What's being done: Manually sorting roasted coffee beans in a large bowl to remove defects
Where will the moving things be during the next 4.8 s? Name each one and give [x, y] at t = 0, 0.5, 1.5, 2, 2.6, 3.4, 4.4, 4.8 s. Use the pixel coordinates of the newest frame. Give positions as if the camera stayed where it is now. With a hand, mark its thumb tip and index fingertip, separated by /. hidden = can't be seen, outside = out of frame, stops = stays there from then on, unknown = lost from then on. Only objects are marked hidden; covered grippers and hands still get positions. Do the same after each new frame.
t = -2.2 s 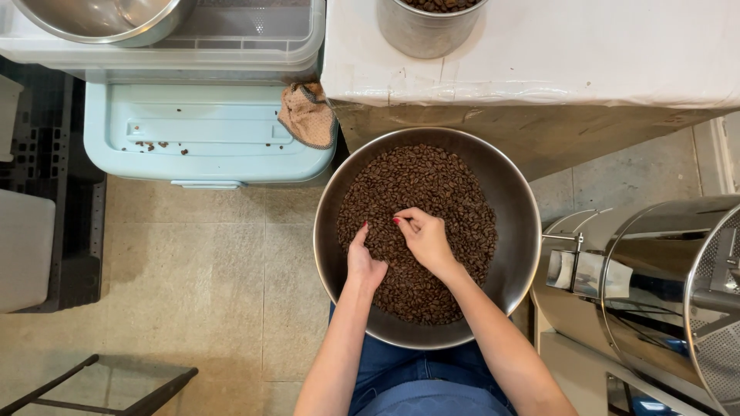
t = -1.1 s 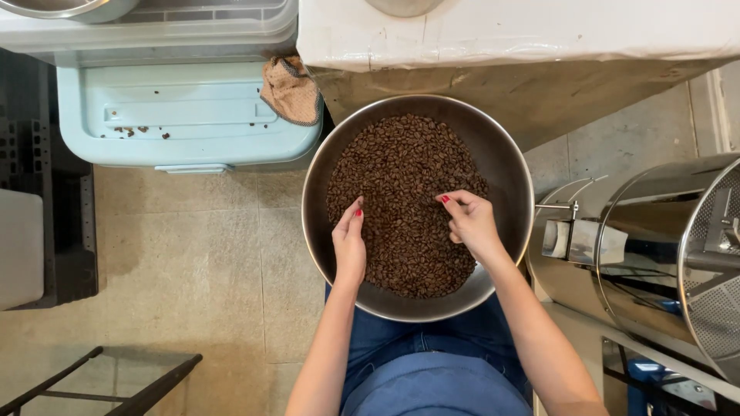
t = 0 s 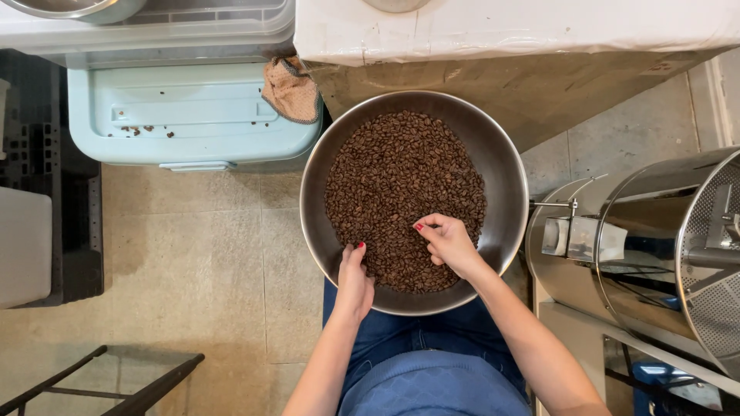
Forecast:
left hand: [367, 230]/[349, 232] [347, 208]/[346, 225] [336, 191]/[339, 213] [335, 186]/[337, 210] [338, 199]/[337, 219] [348, 195]/[347, 215] [354, 189]/[351, 206] [352, 197]/[354, 207]
right hand: [420, 228]/[414, 230] [421, 229]/[415, 231] [380, 208]/[373, 202] [381, 210]/[378, 209] [430, 202]/[422, 209] [433, 200]/[421, 197] [413, 213]/[403, 209] [386, 229]/[377, 223]

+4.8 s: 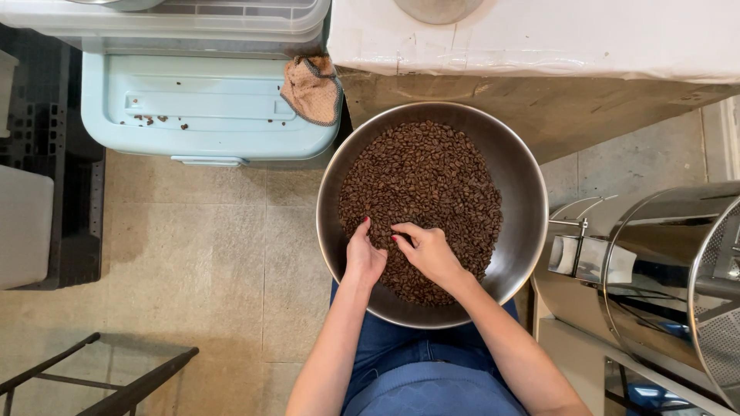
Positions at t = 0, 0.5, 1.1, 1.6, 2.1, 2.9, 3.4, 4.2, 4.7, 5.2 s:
pale defective coffee beans: hidden hidden hidden hidden hidden [399, 227] [408, 229] [412, 203] [414, 186] hidden
left hand: [371, 205]/[369, 214] [370, 208]/[373, 215] [370, 205]/[368, 218] [371, 201]/[367, 217] [369, 213]/[376, 215] [373, 203]/[369, 218] [377, 198]/[367, 218] [381, 197]/[367, 218] [380, 196]/[368, 218] [388, 201]/[373, 212]
right hand: [400, 239]/[391, 232] [402, 234]/[398, 233] [394, 237]/[388, 236] [391, 237]/[386, 234] [388, 234]/[384, 231] [401, 230]/[396, 230] [415, 227]/[406, 231] [410, 181]/[408, 178] [421, 187]/[411, 188] [434, 196]/[429, 199]

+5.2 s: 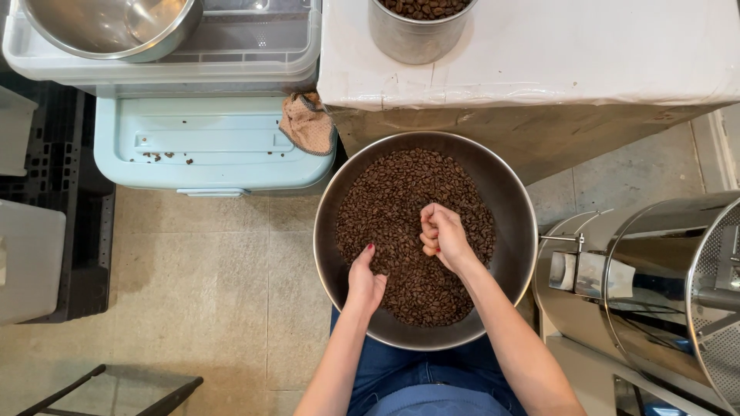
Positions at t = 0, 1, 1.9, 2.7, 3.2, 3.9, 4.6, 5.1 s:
handful of roasted coffee beans: hidden hidden [399, 264] [388, 252] stops
left hand: [381, 225]/[369, 235] [382, 277]/[373, 254] [378, 238]/[388, 244] [372, 240]/[383, 236] [372, 238]/[385, 232] stops

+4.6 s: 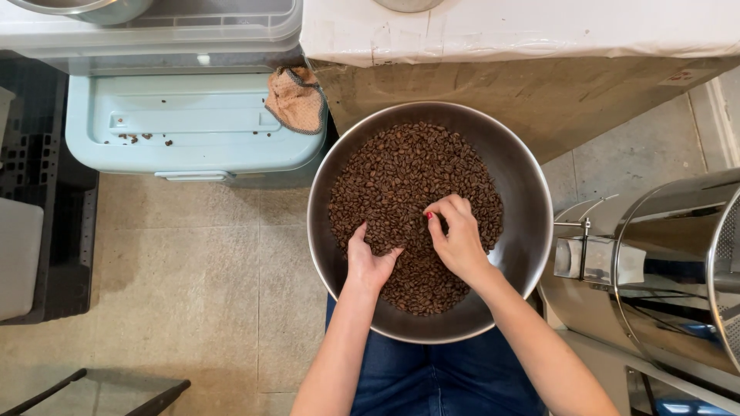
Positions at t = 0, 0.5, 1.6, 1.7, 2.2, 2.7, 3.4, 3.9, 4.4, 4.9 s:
right hand: [432, 213]/[426, 215] [432, 210]/[426, 210] [418, 203]/[412, 194] [418, 204]/[412, 195] [417, 208]/[414, 202] [416, 204]/[415, 206] [418, 204]/[409, 196] [415, 204]/[408, 200] [450, 194]/[440, 198] [428, 209]/[420, 204]

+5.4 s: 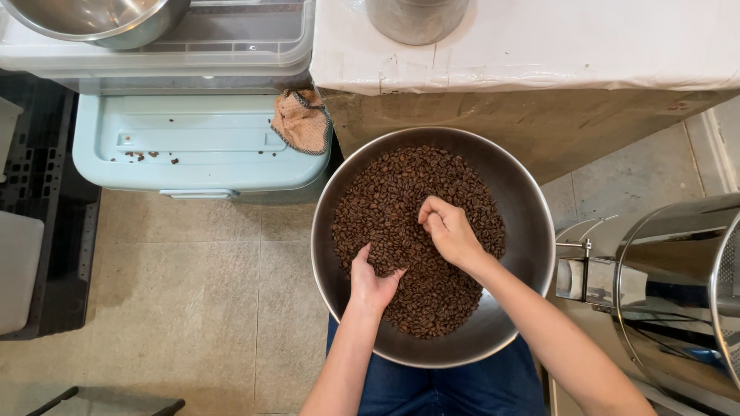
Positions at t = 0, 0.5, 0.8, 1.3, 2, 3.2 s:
right hand: [433, 217]/[420, 223] [400, 210]/[398, 204] [397, 207]/[393, 205] [445, 208]/[431, 216] [432, 213]/[420, 209] [396, 226]/[391, 215]

